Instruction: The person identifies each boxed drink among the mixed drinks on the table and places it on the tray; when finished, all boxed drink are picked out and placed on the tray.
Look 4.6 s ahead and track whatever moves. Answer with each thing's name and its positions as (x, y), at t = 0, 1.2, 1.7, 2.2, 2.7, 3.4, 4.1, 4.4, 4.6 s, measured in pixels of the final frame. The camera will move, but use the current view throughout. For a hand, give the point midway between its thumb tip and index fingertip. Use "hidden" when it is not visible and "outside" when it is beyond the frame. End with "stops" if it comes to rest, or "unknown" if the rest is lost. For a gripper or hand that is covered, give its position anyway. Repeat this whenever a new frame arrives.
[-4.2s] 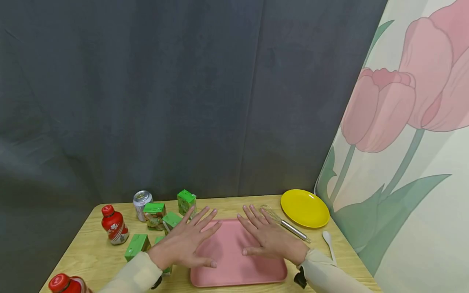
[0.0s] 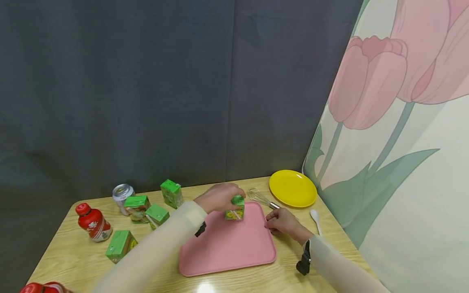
green drink carton with yellow print: (234, 208) (248, 207) stops
green drink carton with yellow print: (158, 216) (158, 216) (158, 216) (158, 216) (161, 221) (162, 224) stops
left hand: (247, 206) (261, 204) (242, 201) (200, 205) (172, 214) (172, 215) stops

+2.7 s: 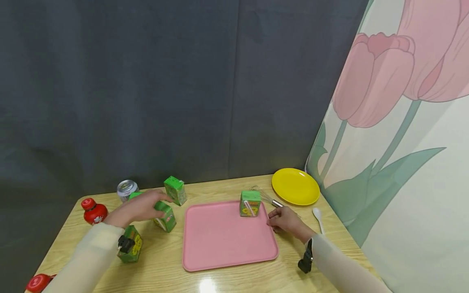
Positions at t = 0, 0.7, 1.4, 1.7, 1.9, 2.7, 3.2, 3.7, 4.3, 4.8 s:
green drink carton with yellow print: (165, 216) (166, 220) (166, 221) (166, 221) (166, 222) (180, 213) (211, 209) (225, 205) stops
left hand: (175, 210) (175, 211) (175, 214) (176, 215) (176, 215) (190, 207) (221, 203) (236, 201) (235, 201) (192, 203)

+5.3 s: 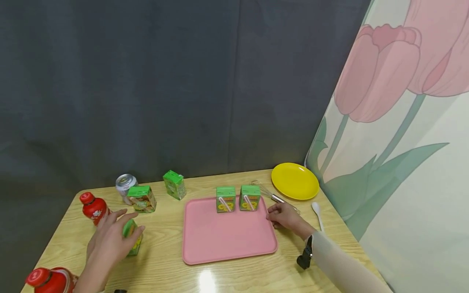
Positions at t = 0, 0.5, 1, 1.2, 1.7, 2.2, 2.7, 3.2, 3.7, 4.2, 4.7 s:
green drink carton with yellow print: (133, 238) (133, 237) (153, 227) (154, 227) (154, 227) (158, 224) (186, 205) (201, 202) stops
left hand: (146, 221) (139, 227) (159, 222) (161, 222) (165, 221) (168, 217) (197, 201) (212, 198) (213, 197) (212, 198) (178, 194)

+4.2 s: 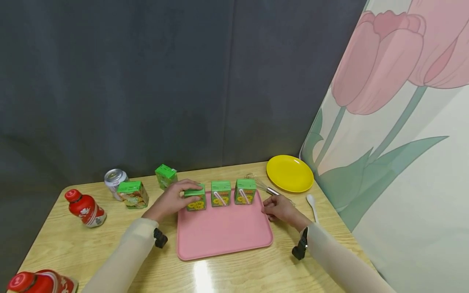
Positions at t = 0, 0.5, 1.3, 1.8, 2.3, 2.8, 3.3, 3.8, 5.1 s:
green drink carton with peach picture: (133, 195) (133, 195) (143, 204) (144, 204) (146, 208) (153, 212) (177, 211) (223, 215) (246, 214)
left hand: (207, 194) (172, 190) (154, 194) (154, 199) (154, 203) (162, 206) (187, 209) (236, 216) (235, 190)

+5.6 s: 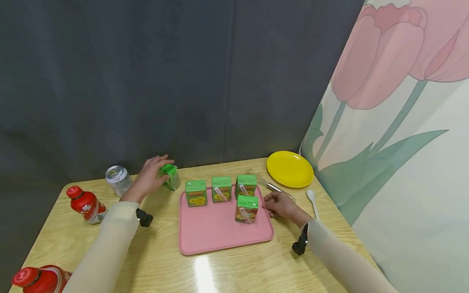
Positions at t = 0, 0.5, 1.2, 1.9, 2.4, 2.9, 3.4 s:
green drink carton with grape picture: (170, 177) (167, 180) (167, 180) (166, 185) (182, 207) (202, 212) (202, 215)
left hand: (177, 169) (177, 172) (177, 175) (175, 181) (191, 203) (213, 210) (213, 213)

